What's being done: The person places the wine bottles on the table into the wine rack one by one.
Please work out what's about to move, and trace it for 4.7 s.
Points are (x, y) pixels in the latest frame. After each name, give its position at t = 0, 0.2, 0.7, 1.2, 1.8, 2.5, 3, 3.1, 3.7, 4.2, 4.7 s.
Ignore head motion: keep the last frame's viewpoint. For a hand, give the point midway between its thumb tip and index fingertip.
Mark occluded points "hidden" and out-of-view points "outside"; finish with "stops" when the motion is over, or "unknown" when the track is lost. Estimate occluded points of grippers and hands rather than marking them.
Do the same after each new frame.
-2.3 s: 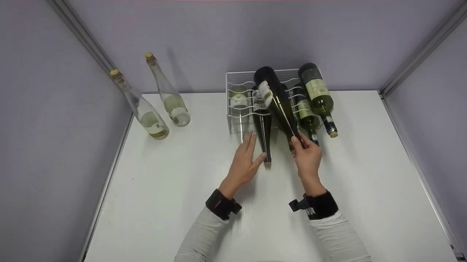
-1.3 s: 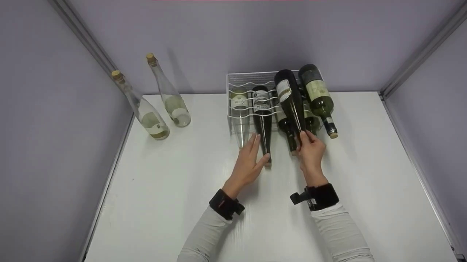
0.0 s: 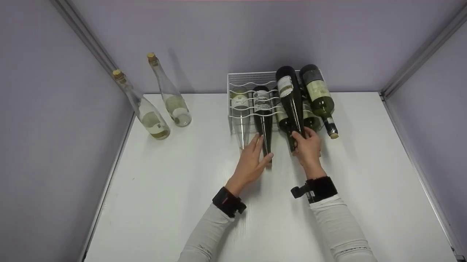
right hand: (297, 128) (296, 128) (294, 130) (295, 130) (298, 128) (288, 133) (271, 139) (269, 139) (258, 141) (248, 142) (241, 143)

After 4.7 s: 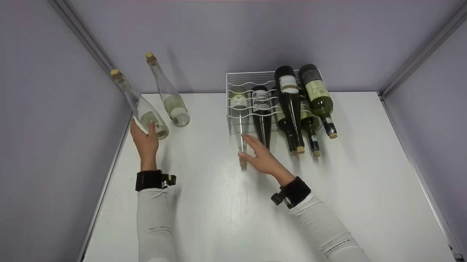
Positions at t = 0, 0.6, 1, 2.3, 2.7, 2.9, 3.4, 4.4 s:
clear corked wine bottle: (142, 108) (142, 108) (143, 109) (163, 115) (177, 124) (184, 128) (197, 132) (212, 137)
left hand: (140, 119) (135, 107) (137, 106) (164, 114) (183, 121) (190, 124) (206, 131) (224, 141)

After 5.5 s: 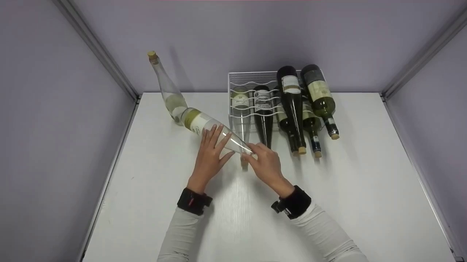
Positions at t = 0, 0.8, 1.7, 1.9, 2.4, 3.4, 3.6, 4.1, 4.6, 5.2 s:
clear corked wine bottle: (216, 132) (231, 118) (252, 108) (258, 106) (264, 106) (267, 105) stops
left hand: (231, 143) (230, 142) (246, 141) stops
right hand: (243, 150) (253, 141) (267, 136) (270, 135) (273, 133) (272, 131) (272, 131) (272, 129) (268, 131) (272, 129)

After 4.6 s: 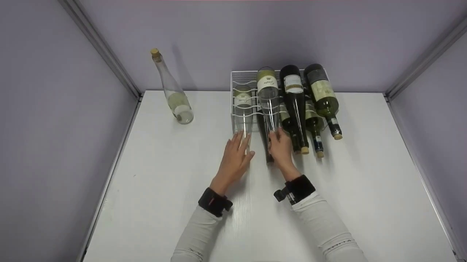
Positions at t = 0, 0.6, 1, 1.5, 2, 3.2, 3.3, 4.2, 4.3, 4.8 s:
left hand: (250, 142) (248, 143) (241, 144) (227, 138) (207, 129) (172, 100) (170, 98) (167, 89) (167, 89) (172, 90)
right hand: (271, 130) (275, 128) (272, 130) (268, 129) (258, 132) (240, 144) stops

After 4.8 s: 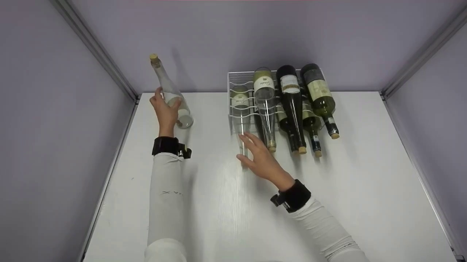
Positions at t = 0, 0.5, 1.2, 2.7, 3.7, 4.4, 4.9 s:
clear corked wine bottle: (172, 95) (173, 96) (178, 102) (202, 116) (213, 127) (216, 124) (219, 123)
left hand: (169, 92) (171, 94) (175, 98) (206, 116) (221, 131) (226, 132) (226, 130)

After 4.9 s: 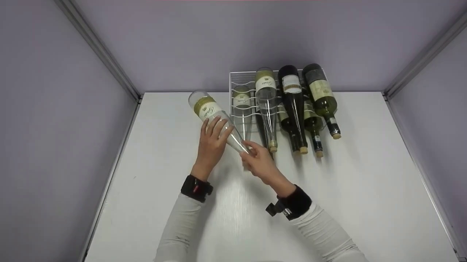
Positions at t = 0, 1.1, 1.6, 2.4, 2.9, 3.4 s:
clear corked wine bottle: (220, 122) (238, 113) (246, 109) stops
left hand: (227, 129) (237, 134) (236, 134) (233, 132) stops
right hand: (240, 146) (250, 139) (254, 134) (255, 131) (252, 129) (250, 129)

